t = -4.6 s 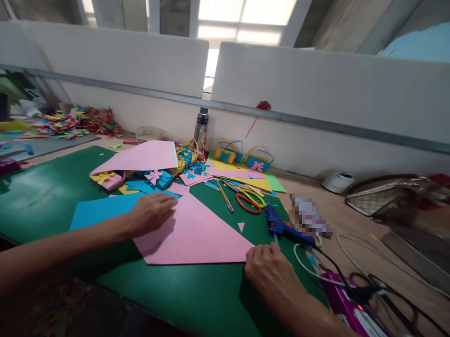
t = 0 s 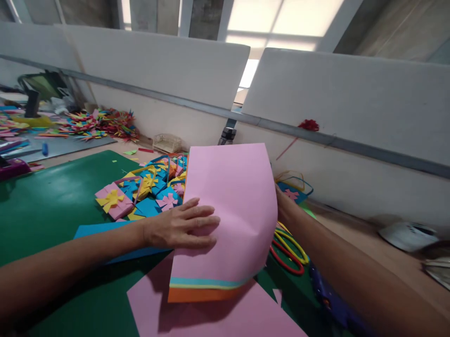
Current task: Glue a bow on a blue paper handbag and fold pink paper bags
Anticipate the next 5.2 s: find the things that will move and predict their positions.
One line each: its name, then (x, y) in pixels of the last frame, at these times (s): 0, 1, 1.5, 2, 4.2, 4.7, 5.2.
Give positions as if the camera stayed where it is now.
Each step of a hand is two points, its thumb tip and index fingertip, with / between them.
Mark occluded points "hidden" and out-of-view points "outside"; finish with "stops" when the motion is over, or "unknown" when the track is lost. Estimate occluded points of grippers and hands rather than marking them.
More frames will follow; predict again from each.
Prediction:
stack of colored paper sheets: (225, 215) (202, 161) (190, 180) (185, 178) stops
left hand: (198, 238)/(212, 241) (176, 182)/(186, 173) (165, 182)/(174, 182) (208, 230)/(218, 230) (141, 192)/(151, 182) unknown
right hand: (243, 172)/(240, 174) (244, 147)/(237, 151) (225, 166)/(226, 166) unknown

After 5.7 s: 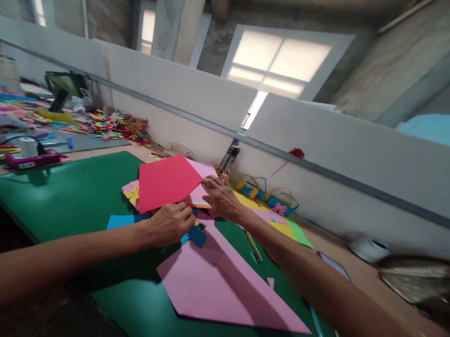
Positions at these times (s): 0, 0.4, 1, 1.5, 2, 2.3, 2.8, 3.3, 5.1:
red paper sheet: (167, 182) (231, 212) (275, 267) (263, 264) (265, 268) (272, 284) (304, 308) (325, 319) (207, 188)
left hand: (187, 219)/(188, 222) (238, 289)/(230, 281) outside/(283, 327) (246, 303)/(243, 305) (243, 293)/(239, 297) (242, 301)/(245, 310) (232, 275)/(243, 281) (223, 244)/(213, 252) (202, 182)/(207, 191)
right hand: (203, 193)/(197, 185) (251, 244)/(245, 239) (283, 320)/(272, 308) (279, 336)/(266, 313) (268, 336)/(257, 322) (287, 318)/(276, 299) (321, 335)/(292, 319) outside/(310, 334) (272, 314)/(268, 301)

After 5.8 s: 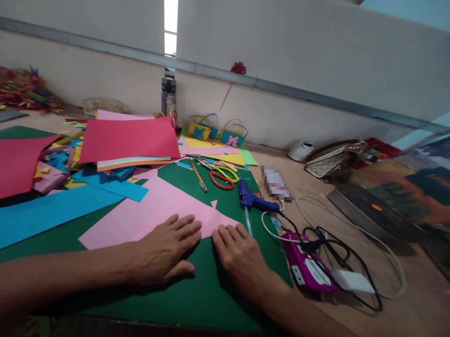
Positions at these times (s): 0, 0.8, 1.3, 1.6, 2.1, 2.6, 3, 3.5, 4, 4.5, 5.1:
pink paper sheet: (155, 213) (149, 217) (152, 219) (166, 218) (172, 217) (169, 224) (170, 219) (144, 275) (129, 332) (181, 236) (190, 248)
left hand: (193, 269)/(203, 235) (189, 293)/(207, 241) (188, 291)/(206, 243) (209, 300)/(221, 246) (172, 303)/(200, 253) (127, 253)/(132, 248) (183, 275)/(184, 253) (182, 231)/(201, 212) (206, 193)/(201, 203) (179, 132)/(177, 132) (157, 211)/(179, 207)
right hand: (220, 239)/(212, 231) (219, 261)/(226, 228) (223, 248)/(235, 223) (208, 262)/(216, 232) (212, 260)/(218, 232) (212, 254)/(217, 229) (222, 250)/(213, 238) (221, 237)/(211, 222) (217, 247)/(198, 234) (230, 194)/(211, 194) (223, 220)/(223, 203)

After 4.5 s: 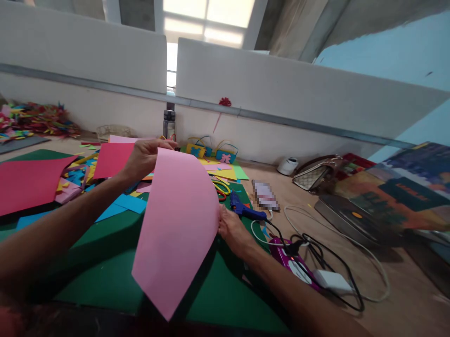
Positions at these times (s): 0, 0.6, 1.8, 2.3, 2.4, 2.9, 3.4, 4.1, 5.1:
pink paper sheet: (176, 225) (185, 249) (181, 247) (175, 259) (173, 257) (178, 238) (177, 235) (177, 231) (181, 230)
left hand: (177, 153)/(175, 153) (157, 218)/(176, 215) (136, 255)/(161, 255) (125, 270)/(152, 264) (122, 271)/(149, 263) (136, 256)/(146, 248) (146, 239)/(151, 225) (143, 238)/(145, 240) (142, 243)/(145, 241)
right hand: (217, 201)/(203, 203) (214, 225)/(215, 212) (226, 266)/(206, 247) (226, 271)/(200, 260) (223, 272)/(201, 261) (205, 250)/(204, 254) (204, 238)/(205, 215) (202, 235)/(200, 215) (203, 239)/(206, 216)

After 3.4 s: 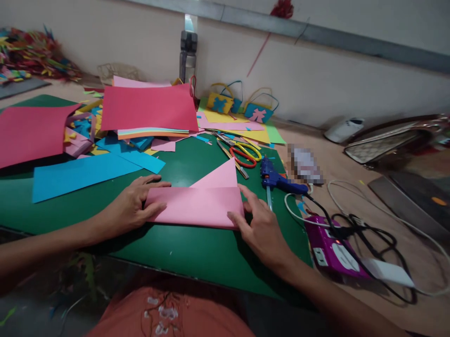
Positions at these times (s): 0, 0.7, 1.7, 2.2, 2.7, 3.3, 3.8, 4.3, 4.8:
left hand: (167, 204)/(171, 189) (163, 202)/(165, 203) (162, 206)/(165, 204) (162, 207)/(163, 205) (160, 207)/(161, 206) (161, 207)/(165, 201) (161, 206)/(166, 201) (160, 207)/(165, 201) (155, 205)/(185, 195)
right hand: (232, 209)/(235, 184) (231, 207)/(230, 183) (231, 210)/(235, 185) (231, 210)/(236, 185) (235, 212)/(238, 186) (240, 216)/(239, 188) (241, 217)/(238, 188) (240, 216)/(238, 188) (227, 229)/(199, 216)

